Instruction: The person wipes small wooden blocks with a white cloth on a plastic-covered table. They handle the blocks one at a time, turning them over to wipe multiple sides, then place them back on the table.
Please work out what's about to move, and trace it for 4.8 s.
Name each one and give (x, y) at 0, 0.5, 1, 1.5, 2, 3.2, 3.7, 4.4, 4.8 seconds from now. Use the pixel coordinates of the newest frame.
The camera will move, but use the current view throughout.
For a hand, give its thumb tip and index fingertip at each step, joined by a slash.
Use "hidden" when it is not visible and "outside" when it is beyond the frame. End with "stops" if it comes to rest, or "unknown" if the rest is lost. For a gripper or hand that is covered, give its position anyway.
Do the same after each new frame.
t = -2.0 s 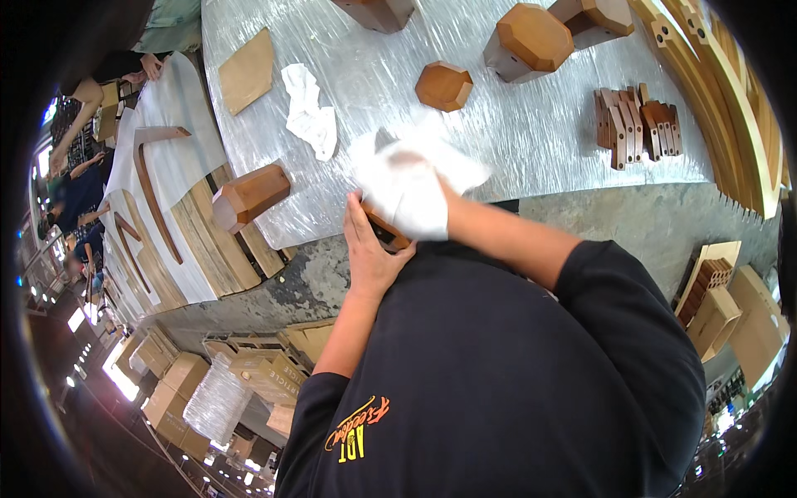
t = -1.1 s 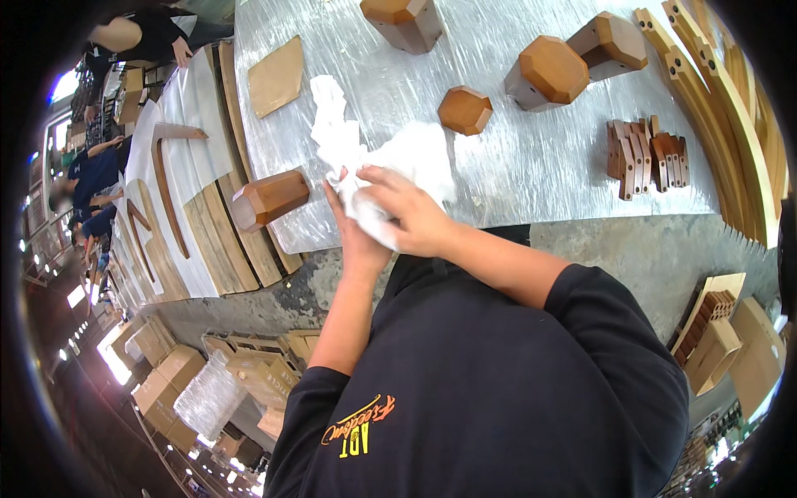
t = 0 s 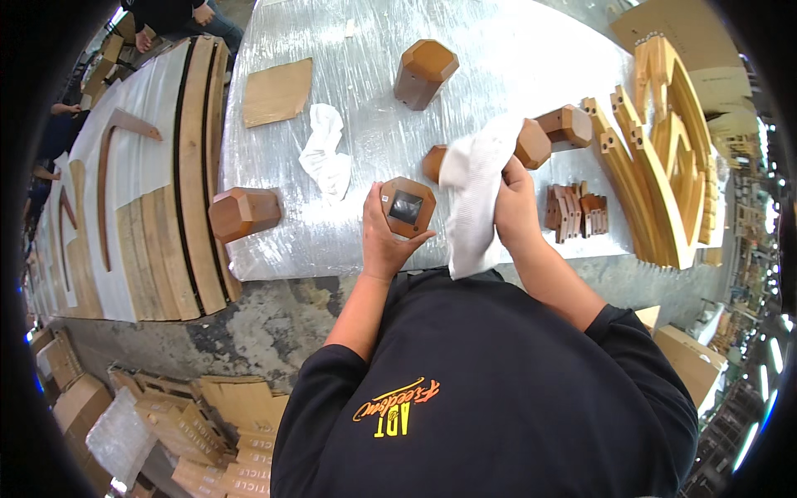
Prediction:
white wiping cloth: (473, 193) (381, 197) (411, 157) (405, 168) (433, 175) (415, 173) (388, 230) (390, 215) (453, 187)
hollow octagonal wooden block: (407, 209) hidden hidden hidden (417, 207) (393, 205) (391, 198) (387, 189) (390, 201)
left hand: (432, 232)/(377, 182) (420, 217)/(401, 184) (440, 188)/(426, 151) (435, 194)/(406, 153) (427, 232)/(407, 172) (386, 233)/(367, 174) (382, 185)/(390, 166) (413, 198)/(395, 169) (404, 223)/(364, 174)
right hand: (473, 171)/(466, 160) (397, 210)/(396, 171) (421, 177)/(431, 141) (409, 190)/(416, 149) (423, 201)/(423, 192) (418, 189)/(425, 174) (374, 196)/(371, 162) (393, 189)/(394, 161) (465, 172)/(476, 152)

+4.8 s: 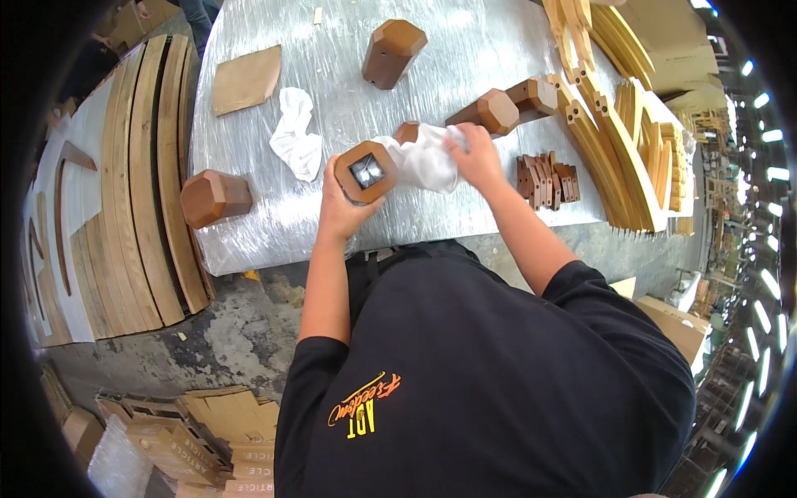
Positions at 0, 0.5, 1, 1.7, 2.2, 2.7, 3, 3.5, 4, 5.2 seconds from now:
white wiping cloth: (427, 159) (390, 158) (340, 193) (439, 174) (476, 178) (476, 178) (476, 178) (476, 178) (463, 192) (390, 137)
hollow octagonal wooden block: (366, 174) (359, 179) (378, 158) (364, 177) (366, 182) (273, 210) (279, 197) (267, 191) stops
octagonal wooden lid: (408, 133) (408, 133) (408, 133) (408, 133) (408, 133) (408, 133) (408, 133) (404, 162) (392, 181) (367, 140)
left hand: (380, 198)/(338, 151) (377, 204)/(333, 158) (379, 186)/(353, 140) (375, 204)/(327, 151) (344, 179)/(310, 154) (255, 222)/(267, 211) (264, 201)/(267, 197) (306, 205)/(329, 208) (352, 150)/(387, 150) (341, 112)/(380, 103)
right hand: (438, 144)/(448, 126) (398, 183)/(390, 159) (342, 190)/(321, 177) (444, 174)/(446, 152) (396, 177)/(396, 148) (285, 241)/(255, 184) (329, 158)/(335, 115) (399, 150)/(389, 144) (459, 199)/(463, 176) (381, 157)/(381, 146)

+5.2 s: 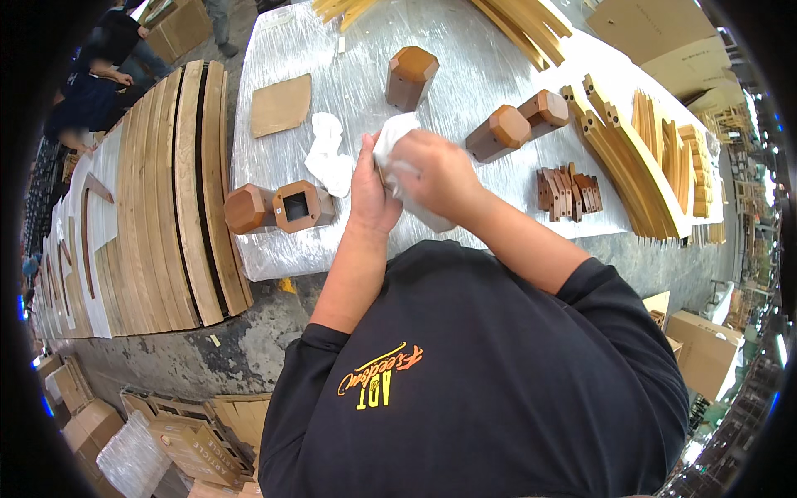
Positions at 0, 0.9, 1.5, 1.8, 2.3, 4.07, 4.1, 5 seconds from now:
white wiping cloth: (401, 156) (431, 162) (418, 155) (433, 165) (458, 223) (442, 137) (435, 148) (411, 151)
octagonal wooden lid: (385, 159) (395, 158) (390, 164) (395, 172) (420, 176) (406, 187) (404, 190) (391, 171)
left hand: (362, 136)/(396, 127) (353, 136)/(385, 117) (360, 144)/(381, 129) (358, 147)/(386, 133) (390, 146)/(409, 153) (392, 165)/(394, 148) (391, 166)/(392, 151) (374, 151)/(369, 138)
right hand: (397, 173)/(396, 164) (437, 183)/(431, 166) (420, 199)/(417, 187) (426, 157)/(428, 146) (422, 160)/(417, 141) (436, 102)/(446, 85) (439, 102)/(450, 83) (405, 137)/(402, 118)

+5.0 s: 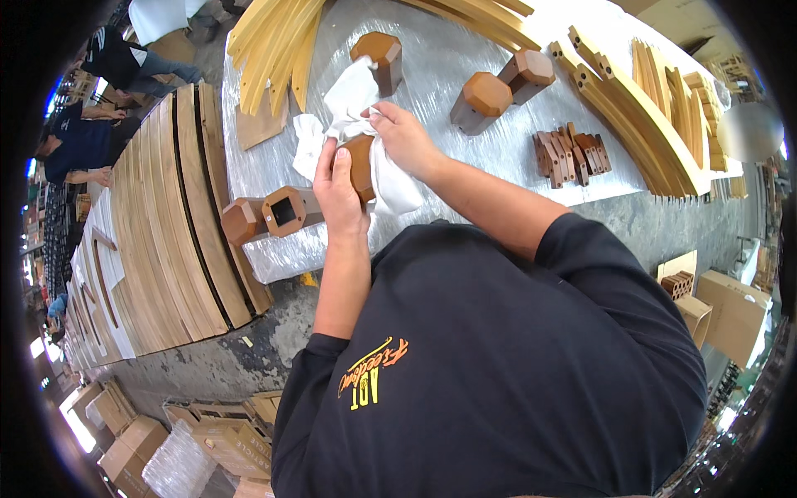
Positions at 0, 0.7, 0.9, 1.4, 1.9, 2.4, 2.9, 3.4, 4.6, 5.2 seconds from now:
white wiping cloth: (377, 143) (425, 166) (425, 166) (425, 166) (425, 166) (425, 166) (425, 166) (425, 166) (417, 173) (399, 177)
octagonal wooden lid: (361, 167) (317, 226) (305, 238) (249, 218) (262, 231) (269, 220) (269, 203) stops
hollow octagonal wooden block: (385, 75) (385, 75) (385, 75) (385, 75) (385, 75) (385, 75) (385, 75) (372, 77) (340, 222) (374, 223)
octagonal wooden lid: (375, 50) (375, 50) (375, 50) (375, 50) (375, 50) (375, 50) (375, 50) (367, 51) (414, 104) (414, 104)
left hand: (339, 152)/(336, 139) (310, 207)/(302, 203) (320, 221)/(306, 217) (257, 265)/(260, 251) (296, 225)/(315, 233) (282, 232)/(286, 233) (265, 211)/(286, 215) (310, 234)/(320, 240) (369, 236)/(297, 215) (385, 243)/(340, 203)
right hand: (367, 131)/(361, 112) (385, 191)/(375, 139) (339, 255)/(306, 197) (259, 193)/(260, 183) (307, 223)/(264, 213) (306, 241)/(261, 206) (278, 229)/(282, 187) (368, 76)/(360, 38) (404, 175)/(403, 140) (402, 168)/(398, 156)

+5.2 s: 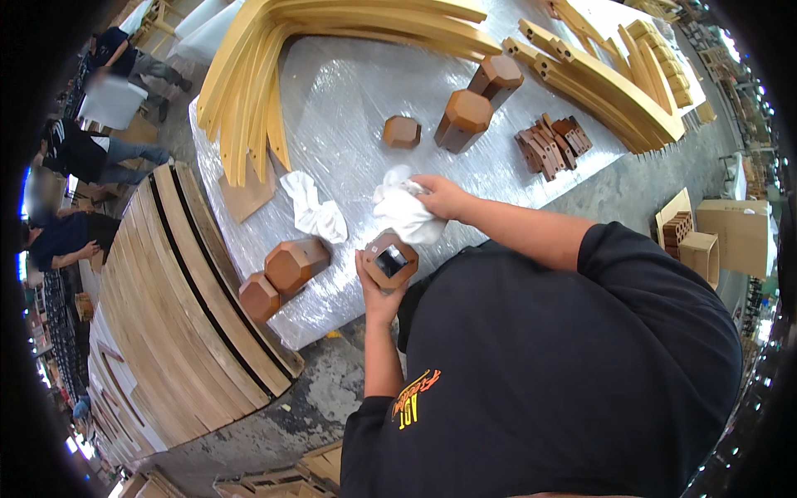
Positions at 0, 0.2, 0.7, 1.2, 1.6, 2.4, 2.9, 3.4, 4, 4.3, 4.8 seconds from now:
white wiping cloth: (406, 209) (396, 231) (374, 211) (378, 224) (353, 239) (358, 240) (399, 214) (359, 237) (392, 168) (390, 201) (361, 238)
hollow octagonal wooden block: (390, 259) (388, 261) (380, 251) (382, 262) (387, 229) (373, 235) (368, 236) (368, 238) (374, 250) (372, 253) (387, 231)
left hand: (409, 276)/(353, 248) (394, 265)/(355, 240) (375, 258)/(356, 241) (374, 262)/(363, 255) (362, 257)/(366, 242) (358, 263)/(368, 251) (371, 257)/(354, 241) (355, 260)/(348, 244) (358, 261)/(353, 247) (365, 260)/(360, 246) (368, 236)/(364, 235)
right hand: (407, 200)/(399, 188) (396, 218)/(390, 207) (396, 259)/(377, 228) (385, 229)/(374, 217) (384, 266)/(366, 254) (374, 263)/(361, 251) (379, 246)/(376, 234) (373, 259)/(359, 248) (415, 194)/(395, 176) (396, 206)/(386, 192) (374, 240)/(359, 228)

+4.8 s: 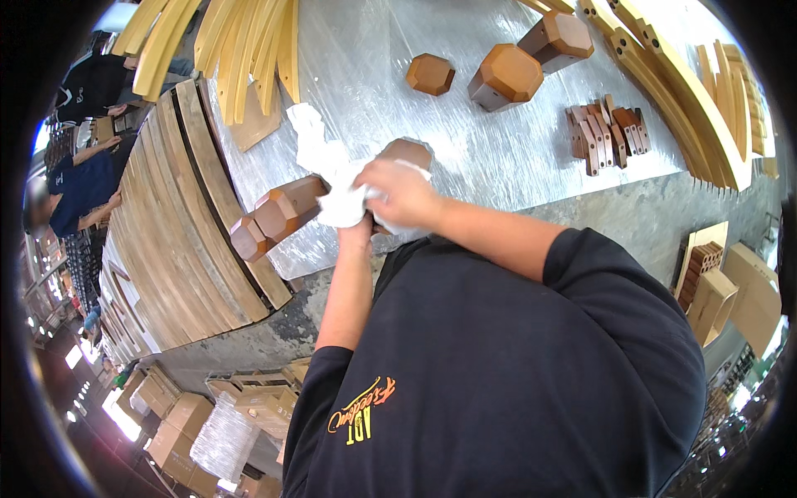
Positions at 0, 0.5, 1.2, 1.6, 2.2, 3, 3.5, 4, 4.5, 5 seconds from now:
white wiping cloth: (352, 197) (388, 127) (372, 203) (370, 199) (409, 131) (402, 149) (399, 143) (393, 166) (408, 150) (454, 126)
hollow octagonal wooden block: (394, 178) (367, 177) (379, 188) (379, 190) (376, 186) (365, 197) (378, 200) (379, 191) (378, 200) (400, 152)
left hand: (368, 185)/(366, 180) (351, 186)/(358, 182) (347, 204)/(339, 189) (353, 200)/(345, 189) (366, 194)/(362, 182) (358, 204)/(373, 200) (360, 214)/(353, 184) (361, 186)/(356, 185) (358, 205)/(355, 199) (417, 177)/(361, 143)
right hand: (368, 198)/(355, 181) (387, 128)/(386, 119) (345, 212)/(335, 201) (353, 210)/(335, 201) (401, 129)/(391, 118) (382, 166)/(374, 150) (402, 152)/(399, 145) (395, 174)/(374, 161) (394, 170)/(376, 153) (455, 139)/(456, 114)

